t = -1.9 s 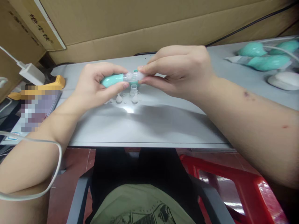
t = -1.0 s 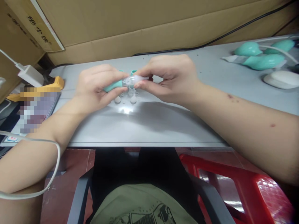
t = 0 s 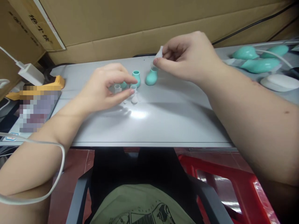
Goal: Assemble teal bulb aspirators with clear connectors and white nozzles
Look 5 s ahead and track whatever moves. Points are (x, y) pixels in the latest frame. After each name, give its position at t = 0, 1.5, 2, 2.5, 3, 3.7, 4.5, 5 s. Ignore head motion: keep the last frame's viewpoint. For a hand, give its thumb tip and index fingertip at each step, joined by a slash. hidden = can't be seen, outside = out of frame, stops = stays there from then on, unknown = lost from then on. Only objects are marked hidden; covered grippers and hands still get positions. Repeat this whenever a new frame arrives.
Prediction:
teal bulb aspirator with white nozzle: (154, 68) (163, 48) stops
white nozzle: (135, 99) (136, 98) (136, 97) (132, 79) (132, 76) (133, 77) (133, 82) (134, 85)
left hand: (133, 88)/(136, 85) (129, 96)/(134, 103) (129, 95)/(136, 100) (138, 87)/(134, 78) (142, 83)/(136, 75) (140, 83)/(136, 77) (140, 87)/(134, 87) (140, 92)/(136, 93)
right hand: (154, 68)/(165, 63) (144, 99)/(143, 104) (143, 100)/(144, 101) (131, 82)/(142, 76) (132, 77)/(135, 78) (135, 77)/(136, 81) (127, 89)/(136, 78) (127, 92)/(138, 83)

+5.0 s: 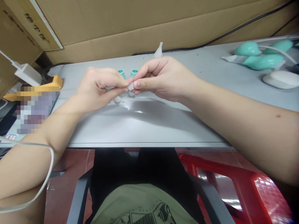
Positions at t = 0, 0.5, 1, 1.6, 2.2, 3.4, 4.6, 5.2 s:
clear plastic connector: (132, 93) (132, 93) (132, 93) (134, 91) (123, 74) (125, 83) (125, 86) (123, 85)
white nozzle: (131, 85) (132, 80) (134, 101) (136, 101) stops
left hand: (137, 92)/(133, 93) (137, 84)/(129, 83) (129, 101)/(136, 102) (129, 92)/(137, 90) (136, 70)/(123, 66) (140, 74)/(130, 76) (142, 77)/(130, 78) (144, 76)/(129, 75)
right hand: (124, 92)/(135, 82) (126, 83)/(137, 77) (140, 92)/(142, 95) (141, 93)/(142, 97) (137, 87)/(141, 85) (130, 80)/(133, 85) (128, 83)/(135, 85) (126, 85)/(134, 85)

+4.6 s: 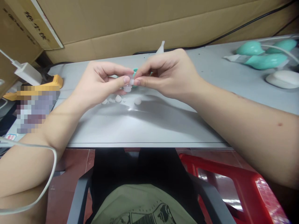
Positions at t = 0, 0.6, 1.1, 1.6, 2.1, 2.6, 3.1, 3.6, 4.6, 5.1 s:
teal bulb: (135, 76) (135, 76) (135, 76) (135, 76) (135, 76) hidden hidden hidden (138, 73) (95, 35)
clear plastic connector: (128, 85) (127, 84) (129, 85) (129, 84) (130, 83) (135, 80) (134, 80) (133, 78) (158, 46) (150, 63)
left hand: (145, 75)/(131, 77) (147, 74)/(131, 74) (146, 79)/(131, 77) (145, 75)/(132, 70) (139, 75)/(132, 68) (145, 79)/(136, 77) (144, 83)/(127, 80) (146, 82)/(131, 79) (142, 70)/(136, 71) (88, 17)/(97, 35)
right hand: (130, 82)/(137, 84) (128, 84)/(136, 84) (130, 87)/(135, 85) (128, 91)/(137, 88) (126, 92)/(140, 78) (130, 87)/(135, 84) (131, 84)/(134, 88) (130, 84)/(135, 86) (154, 49)/(163, 50) (144, 68)/(151, 65)

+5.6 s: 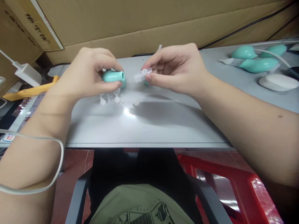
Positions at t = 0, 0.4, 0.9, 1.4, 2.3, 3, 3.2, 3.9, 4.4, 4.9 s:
teal bulb: (113, 77) (118, 79) (119, 80) (121, 79) (121, 79) (122, 81) (122, 82) (121, 78) (95, 56) (108, 73)
clear plastic connector: (143, 75) (138, 76) (137, 77) (138, 75) (136, 78) (134, 81) (134, 80) (135, 75) (109, 45) (124, 68)
white nozzle: (136, 103) (136, 103) (136, 103) (136, 103) (136, 103) (136, 103) (136, 103) (136, 103) (136, 103) (142, 98)
left hand: (121, 84)/(122, 80) (127, 84)/(127, 85) (128, 85)/(125, 85) (128, 82)/(122, 90) (130, 83)/(131, 83) (122, 83)/(122, 83) (121, 83)/(121, 82) (130, 85)/(128, 79) (115, 57)/(101, 55) (128, 80)/(121, 73)
right hand: (137, 81)/(141, 75) (137, 81)/(135, 75) (134, 82)/(136, 76) (134, 80)/(136, 75) (131, 83)/(134, 78) (131, 89)/(134, 85) (134, 89)/(133, 86) (126, 88)/(135, 76) (136, 110)/(131, 104) (142, 104)/(139, 100)

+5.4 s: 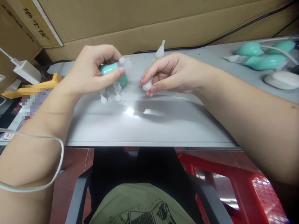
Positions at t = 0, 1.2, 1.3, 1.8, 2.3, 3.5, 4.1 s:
teal bulb: (108, 68) (119, 76) (119, 76) (120, 78) (119, 75) (124, 79) (137, 64)
clear plastic connector: (125, 63) (133, 72) (133, 72) (134, 76) (134, 71) (134, 75) (154, 46)
white nozzle: (148, 85) (146, 71) (146, 72) (143, 76) (145, 70) (145, 74) (172, 26)
left hand: (128, 73)/(119, 68) (142, 81)/(132, 76) (141, 80)/(133, 77) (135, 79)/(134, 82) (134, 77)/(133, 79) (135, 77)/(132, 77) (120, 50)/(124, 46)
right hand: (146, 102)/(143, 85) (136, 80)/(143, 72) (137, 79)/(140, 74) (139, 78)/(135, 75) (141, 73)/(135, 68) (139, 78)/(138, 80) (152, 33)/(157, 45)

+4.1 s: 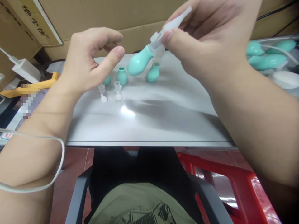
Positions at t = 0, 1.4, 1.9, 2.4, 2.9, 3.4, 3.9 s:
teal bulb: (139, 62) (132, 79) stops
clear plastic connector: (156, 44) (138, 59) (138, 59) hidden hidden hidden hidden
white nozzle: (176, 22) (139, 49) stops
white nozzle: (119, 96) (120, 93) (119, 96) (119, 73) (122, 73) (124, 69) (123, 69)
left hand: (121, 48)/(124, 44) (116, 94)/(118, 95) (112, 92)/(113, 96) (119, 81)/(113, 76) (125, 83)/(124, 71) (131, 79)/(128, 76) (133, 80)/(127, 78)
right hand: (155, 29)/(159, 42) (127, 92)/(123, 98) (127, 93)/(123, 101) (127, 78)/(129, 76) (125, 70)/(128, 69) (120, 68)/(128, 67) (118, 71)/(129, 70)

